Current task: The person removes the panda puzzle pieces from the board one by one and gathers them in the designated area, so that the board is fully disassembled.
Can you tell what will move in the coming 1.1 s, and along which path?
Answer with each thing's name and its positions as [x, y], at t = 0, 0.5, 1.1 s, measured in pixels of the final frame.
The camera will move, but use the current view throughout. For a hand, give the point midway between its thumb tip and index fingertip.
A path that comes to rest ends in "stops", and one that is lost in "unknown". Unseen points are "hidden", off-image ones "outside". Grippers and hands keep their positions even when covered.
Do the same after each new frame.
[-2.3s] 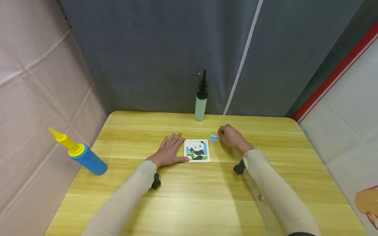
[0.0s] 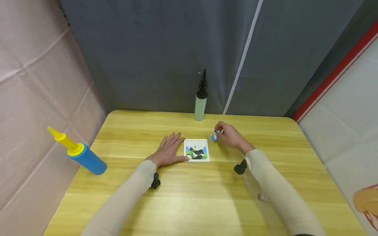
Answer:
panda ear and sky corner puzzle piece: [217, 135] [231, 138] [232, 139]
right hand: [216, 133] [232, 136] [233, 138]

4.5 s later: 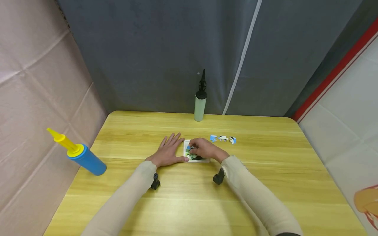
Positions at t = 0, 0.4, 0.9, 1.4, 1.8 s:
sky and bamboo edge puzzle piece: [190, 149] [192, 144] [209, 143] [215, 146] [214, 147]
right hand: [189, 152] [191, 146] [210, 142] [215, 147] [215, 147]

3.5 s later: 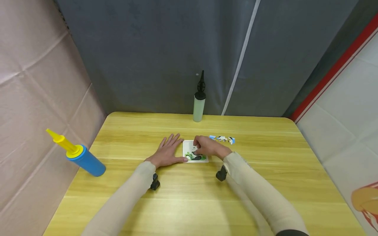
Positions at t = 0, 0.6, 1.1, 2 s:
black and white panda body puzzle piece: [195, 150] [195, 150] [198, 150] [224, 146]
right hand: [193, 151] [194, 150] [195, 145] [224, 143]

